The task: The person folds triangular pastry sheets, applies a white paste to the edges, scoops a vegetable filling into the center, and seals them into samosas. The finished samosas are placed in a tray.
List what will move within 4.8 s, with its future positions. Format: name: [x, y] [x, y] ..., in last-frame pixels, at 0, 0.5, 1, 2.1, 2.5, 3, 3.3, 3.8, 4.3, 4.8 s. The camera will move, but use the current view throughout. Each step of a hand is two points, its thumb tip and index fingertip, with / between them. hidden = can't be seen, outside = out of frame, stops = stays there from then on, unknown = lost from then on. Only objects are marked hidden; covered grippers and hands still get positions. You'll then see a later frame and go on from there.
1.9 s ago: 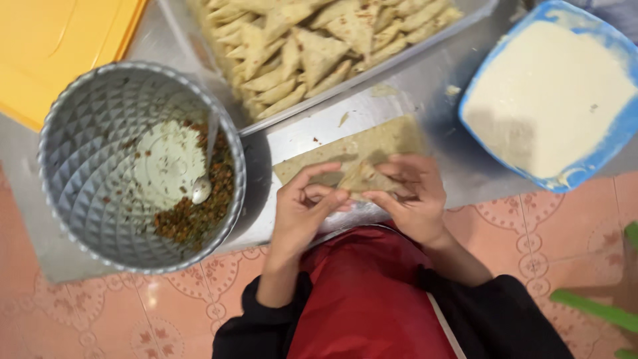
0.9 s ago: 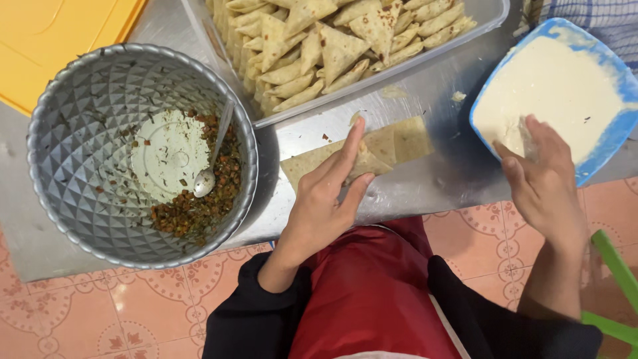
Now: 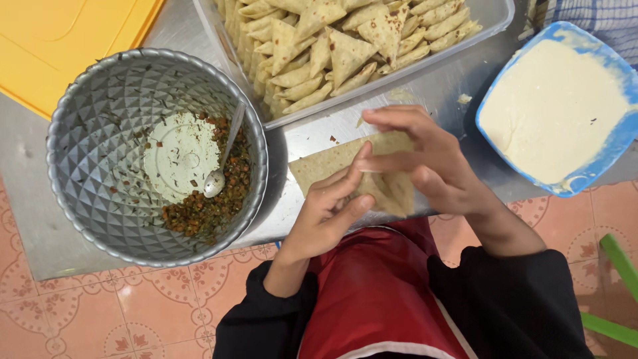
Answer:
folded triangular samosa: [387, 189] [376, 190] [364, 187] [364, 183] [363, 168] [357, 178] [380, 183] [380, 187] [372, 170] [377, 180]
left hand: [370, 200]/[366, 149] [358, 211]/[361, 160] [359, 211]/[342, 175] [362, 204]/[344, 171] [363, 177]/[344, 146] [365, 195]/[340, 166] [368, 188]/[374, 153] [382, 206]/[381, 170] [362, 192]/[350, 159] [342, 188]/[342, 180]
right hand: [429, 175]/[375, 169] [482, 189]/[408, 191] [535, 125]/[569, 103] [432, 177]/[379, 179] [377, 226]/[367, 181] [388, 182]/[392, 149] [392, 182]/[405, 151] [405, 196]/[408, 144] [388, 183]/[408, 141] [393, 190]/[414, 159]

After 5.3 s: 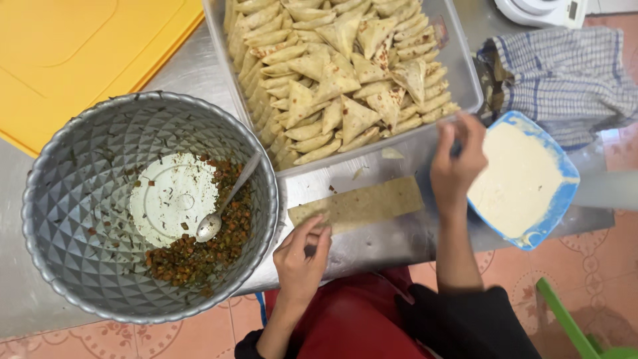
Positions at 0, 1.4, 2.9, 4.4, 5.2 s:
pastry sheet samosa wrapper: [356, 204] [289, 257] [340, 248] [313, 286] [123, 338]
metal spoon: [228, 198] [228, 198] [228, 198] [228, 198] [201, 219]
left hand: [328, 229]/[321, 212] [262, 302]/[248, 296] [304, 270]/[298, 253] [288, 326]/[291, 308] [184, 316]/[167, 305]
right hand: [441, 129]/[454, 113] [394, 182]/[399, 165] [356, 233]/[353, 186] [335, 247]/[319, 240] [238, 180]/[217, 191]

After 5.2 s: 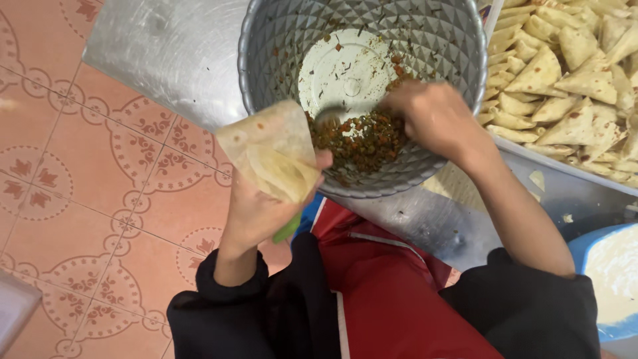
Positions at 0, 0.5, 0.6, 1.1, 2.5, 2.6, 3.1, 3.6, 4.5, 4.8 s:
pastry sheet samosa wrapper: [271, 152] [272, 114] [265, 101] [353, 118] [327, 102] [344, 104] [366, 122] [431, 169] [507, 228] [513, 227]
metal spoon: [359, 110] [387, 152] [380, 150] [408, 122] [433, 113] [440, 116] [408, 100] [383, 88] stops
left hand: [320, 178]/[316, 157] [322, 126]/[314, 110] [318, 116]/[309, 99] [366, 152]/[351, 91] [344, 132]/[328, 92] [356, 142]/[341, 97] [381, 159]/[373, 119] [396, 181]/[407, 149] [516, 258]/[555, 225] [508, 247]/[535, 244]
right hand: [418, 107]/[392, 100] [439, 161]/[411, 149] [431, 158]/[405, 147] [474, 144]/[462, 135] [481, 136]/[478, 126] [489, 156]/[491, 145] [444, 150]/[446, 137] [452, 203]/[439, 168] [495, 240]/[498, 208] [498, 245]/[503, 213]

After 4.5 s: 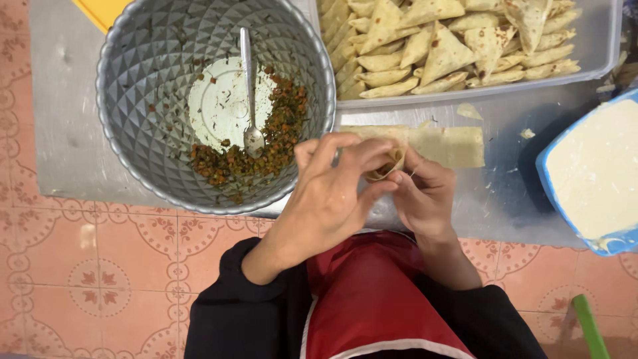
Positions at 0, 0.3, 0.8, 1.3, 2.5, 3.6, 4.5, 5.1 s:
pastry sheet samosa wrapper: [384, 162] [389, 157] [394, 148] [370, 146] [421, 204] [468, 186] [460, 182] [467, 196]
left hand: [389, 189]/[390, 144] [378, 183]/[394, 168] [396, 179]/[395, 157] [384, 191]/[378, 165] [396, 218]/[402, 185] [477, 219]/[487, 171] [476, 205]/[469, 156] [485, 224]/[476, 163]
right hand: [396, 175]/[390, 141] [400, 178]/[395, 144] [414, 170]/[420, 140] [401, 189]/[426, 120] [424, 214]/[445, 184] [605, 196]/[511, 162] [505, 235]/[477, 191] [503, 219]/[544, 188]

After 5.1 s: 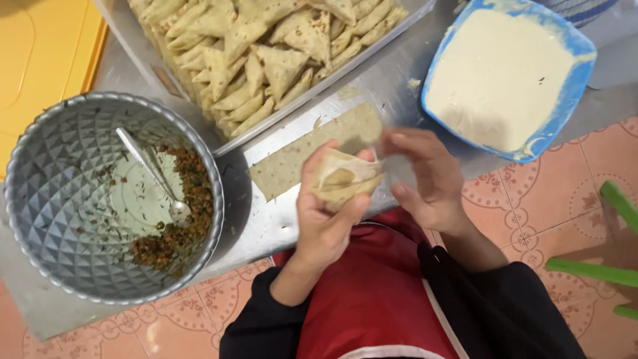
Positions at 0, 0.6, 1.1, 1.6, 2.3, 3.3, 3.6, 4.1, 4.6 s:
pastry sheet samosa wrapper: [345, 178] [349, 191] [299, 33] stops
pastry sheet samosa wrapper: [315, 150] [315, 150] [315, 150] [302, 169] [326, 164] [317, 186] [320, 183] [290, 284] [109, 322]
metal spoon: [155, 177] [155, 177] [155, 177] [155, 177] [155, 177] [155, 177] [155, 177] [155, 177] [174, 192]
left hand: [364, 198]/[339, 146] [341, 197]/[331, 175] [288, 201]/[281, 192] [344, 191]/[321, 161] [302, 193]/[302, 175] [277, 232]/[265, 207] [289, 256]/[277, 214] [276, 309]/[265, 267] [122, 320]/[102, 315]
right hand: [384, 182]/[390, 142] [372, 198]/[371, 157] [367, 65]/[373, 47] [345, 174]/[349, 128] [341, 159]/[346, 127] [336, 187]/[340, 171] [343, 186]/[344, 165] [260, 284]/[230, 293] [168, 161]/[149, 177]

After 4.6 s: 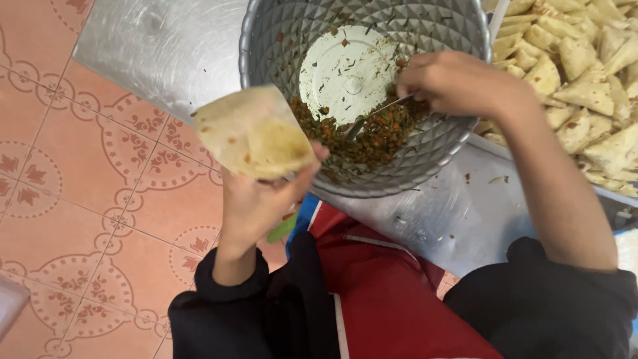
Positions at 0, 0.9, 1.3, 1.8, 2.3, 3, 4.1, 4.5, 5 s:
pastry sheet samosa wrapper: [254, 133] [257, 108] [290, 106] [371, 122] [409, 149] [446, 137] [448, 146] [429, 141] [431, 167]
metal spoon: [384, 108] [386, 166] [410, 137] [434, 95] stops
left hand: [318, 165]/[314, 144] [313, 113]/[299, 95] [318, 139]/[311, 113] [377, 162]/[369, 123] [415, 195]/[409, 143] [406, 191]/[395, 146] [436, 176]/[446, 157] [425, 179]/[440, 162] [432, 183]/[432, 163]
right hand: [428, 93]/[401, 84] [434, 178]/[406, 164] [461, 152]/[445, 141] [536, 158]/[531, 142] [424, 184]/[417, 140] [448, 163]/[450, 132] [458, 166]/[481, 132] [460, 175]/[487, 106] [448, 171]/[494, 125]

